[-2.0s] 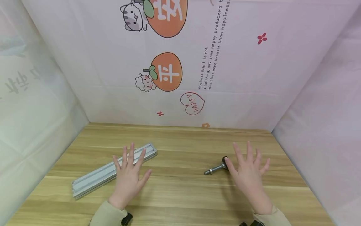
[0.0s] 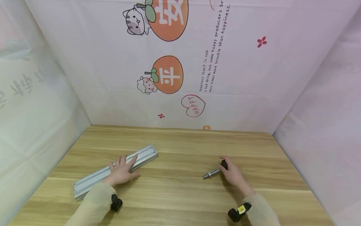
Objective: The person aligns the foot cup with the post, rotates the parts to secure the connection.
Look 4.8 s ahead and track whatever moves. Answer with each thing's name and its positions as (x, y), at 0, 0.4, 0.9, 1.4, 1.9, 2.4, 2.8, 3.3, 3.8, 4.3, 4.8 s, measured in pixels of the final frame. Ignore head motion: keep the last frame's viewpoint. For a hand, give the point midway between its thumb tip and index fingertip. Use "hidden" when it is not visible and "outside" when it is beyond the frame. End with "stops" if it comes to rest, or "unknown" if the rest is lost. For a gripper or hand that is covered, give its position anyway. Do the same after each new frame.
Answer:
silver aluminum profile post: (116, 173) (117, 172) (116, 171) (137, 163) (175, 146) (196, 151) stops
black foot cup with threaded stem: (219, 170) (216, 168) (218, 172) (218, 174) (220, 172) (228, 171) (228, 166) (240, 110) (229, 99) (219, 95) (208, 99)
left hand: (142, 163) (139, 164) (138, 164) (150, 158) (177, 149) (200, 148) stops
right hand: (224, 161) (221, 159) (221, 162) (222, 164) (225, 163) (236, 163) (238, 156) (250, 99) (237, 85) (224, 83) (206, 90)

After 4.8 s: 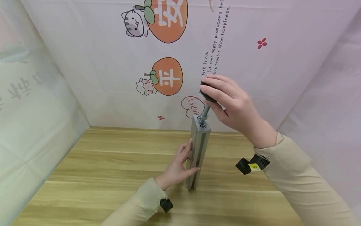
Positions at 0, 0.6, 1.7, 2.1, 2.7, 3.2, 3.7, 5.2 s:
right hand: (206, 93) (200, 94) (208, 82) (207, 87) (205, 85) (204, 83) (212, 80) (218, 83)

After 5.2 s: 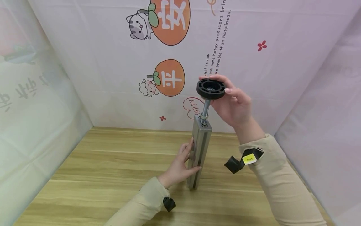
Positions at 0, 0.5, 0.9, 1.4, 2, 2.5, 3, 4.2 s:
right hand: (220, 84) (219, 84) (223, 85) (218, 85) (214, 87) (224, 83) (221, 76) (219, 82)

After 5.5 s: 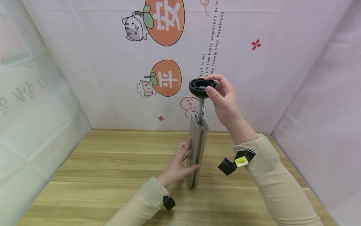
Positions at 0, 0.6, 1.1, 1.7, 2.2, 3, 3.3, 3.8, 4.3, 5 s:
right hand: (210, 83) (211, 85) (206, 87) (210, 86) (220, 75) (212, 81) (213, 81) (211, 84) (210, 84) (218, 77)

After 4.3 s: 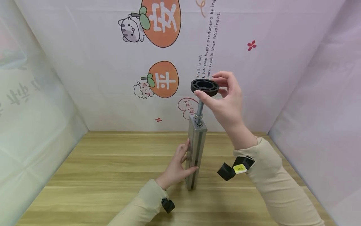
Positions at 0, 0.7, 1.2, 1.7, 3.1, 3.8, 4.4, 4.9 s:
right hand: (208, 85) (215, 79) (211, 77) (209, 81) (206, 86) (212, 79) (202, 86) (212, 76)

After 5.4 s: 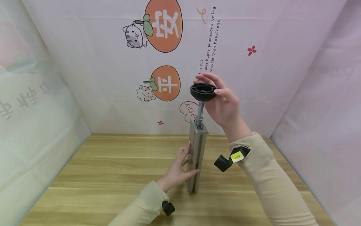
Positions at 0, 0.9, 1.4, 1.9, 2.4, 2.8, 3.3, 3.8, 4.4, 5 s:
right hand: (211, 83) (202, 93) (198, 94) (201, 92) (213, 81) (210, 83) (210, 83) (208, 82) (207, 84) (204, 88)

